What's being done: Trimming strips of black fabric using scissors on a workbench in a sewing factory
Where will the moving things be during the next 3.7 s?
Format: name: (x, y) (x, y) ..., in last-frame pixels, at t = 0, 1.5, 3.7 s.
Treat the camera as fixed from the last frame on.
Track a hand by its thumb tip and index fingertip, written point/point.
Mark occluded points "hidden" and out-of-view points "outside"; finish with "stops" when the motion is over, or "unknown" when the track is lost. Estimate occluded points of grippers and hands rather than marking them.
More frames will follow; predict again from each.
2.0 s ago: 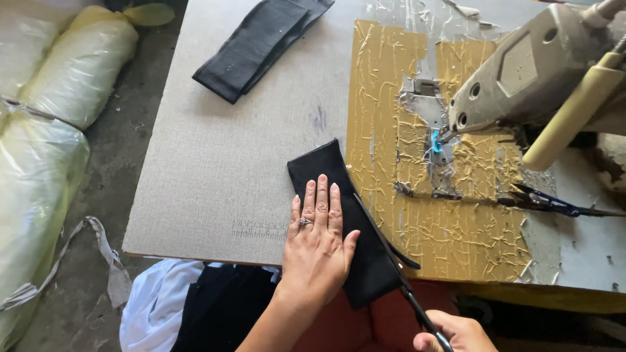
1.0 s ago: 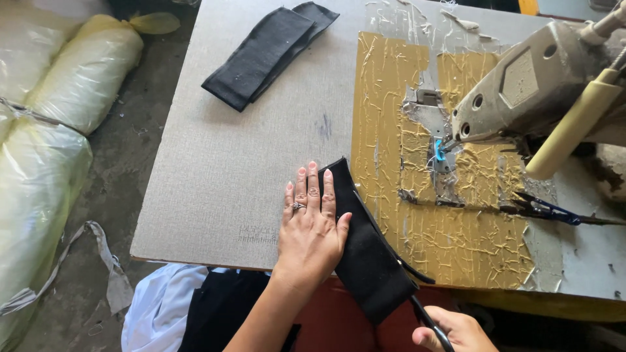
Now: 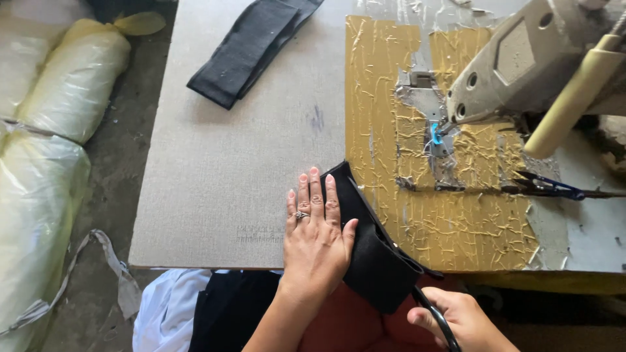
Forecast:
large black-handled scissors: (406, 274) (403, 259) (551, 215)
black fabric strip: (364, 241) (363, 237) (316, 17)
left hand: (355, 222)/(329, 178) (357, 227)/(330, 182) (375, 112)/(349, 60)
right hand: (410, 313)/(430, 323) (409, 294)/(417, 307) (538, 253)/(564, 234)

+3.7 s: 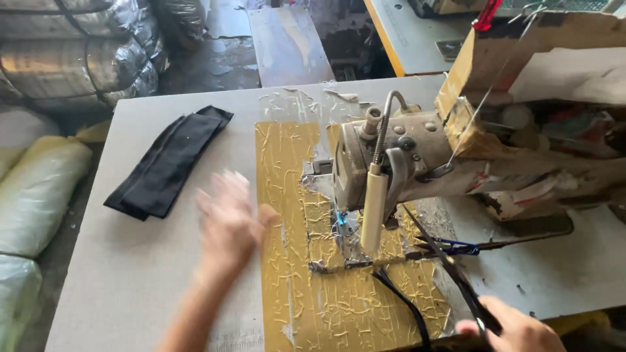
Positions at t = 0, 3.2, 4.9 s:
large black-handled scissors: (456, 277) (439, 242) (439, 242)
black fabric strip: hidden (350, 326) (260, 303)
left hand: (271, 213)/(235, 176) (328, 342)/(330, 329) (161, 286)/(166, 277)
right hand: (449, 321)/(470, 295) outside (327, 334)/(324, 317)

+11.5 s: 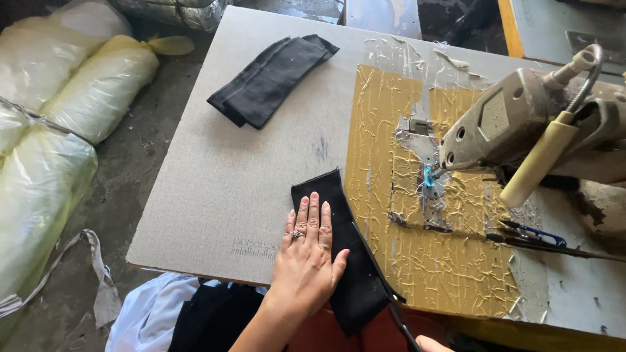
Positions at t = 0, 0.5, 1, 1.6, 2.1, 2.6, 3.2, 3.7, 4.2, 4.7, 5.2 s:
large black-handled scissors: hidden hidden (394, 312) (395, 313) (396, 314) (396, 315) (393, 306) (389, 299) (391, 299) (425, 300) hidden
black fabric strip: (350, 254) (352, 259) (352, 264) (353, 271) (361, 280) (362, 283) (360, 281) (361, 279) (361, 280) (337, 258) (308, 239)
thin black fabric offcut: hidden hidden hidden hidden hidden hidden hidden hidden hidden (413, 272) (476, 271)
left hand: (347, 252)/(327, 205) (349, 256)/(327, 207) (354, 265)/(331, 215) (345, 242)/(328, 196) (353, 254)/(332, 204) (353, 258)/(332, 209) (356, 259)/(333, 210) (355, 260)/(333, 211) (357, 262)/(334, 212) (335, 236)/(314, 190) (290, 199)/(272, 186)

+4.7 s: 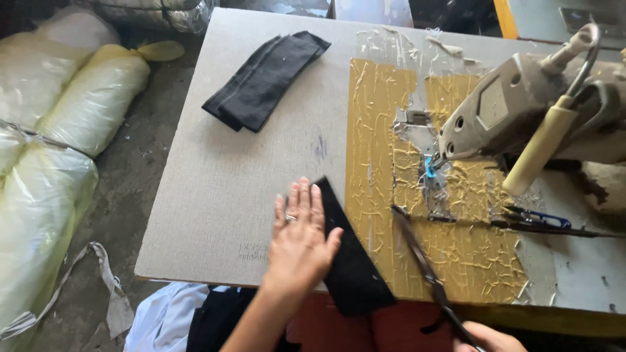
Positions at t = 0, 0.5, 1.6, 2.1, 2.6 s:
large black-handled scissors: (435, 288) hidden (555, 224) stops
black fabric strip: (344, 252) (316, 236) (250, 77) (245, 90) (245, 90)
thin black fabric offcut: (423, 262) (485, 257) hidden hidden hidden
left hand: (342, 231)/(318, 187) (295, 198)/(276, 186) (284, 98)/(263, 71) unknown

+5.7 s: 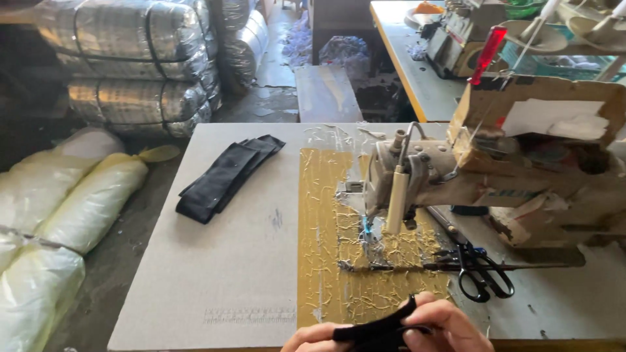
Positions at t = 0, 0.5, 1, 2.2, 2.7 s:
black fabric strip: (379, 330) (386, 342) (392, 342) (302, 280) (302, 283)
left hand: (348, 349)/(357, 336) outside outside/(336, 333) (259, 242)/(254, 245) (302, 255)/(284, 233)
right hand: (406, 340)/(405, 328) (421, 344)/(430, 329) (455, 341)/(439, 328) (340, 304)/(340, 284) (326, 323)/(313, 308)

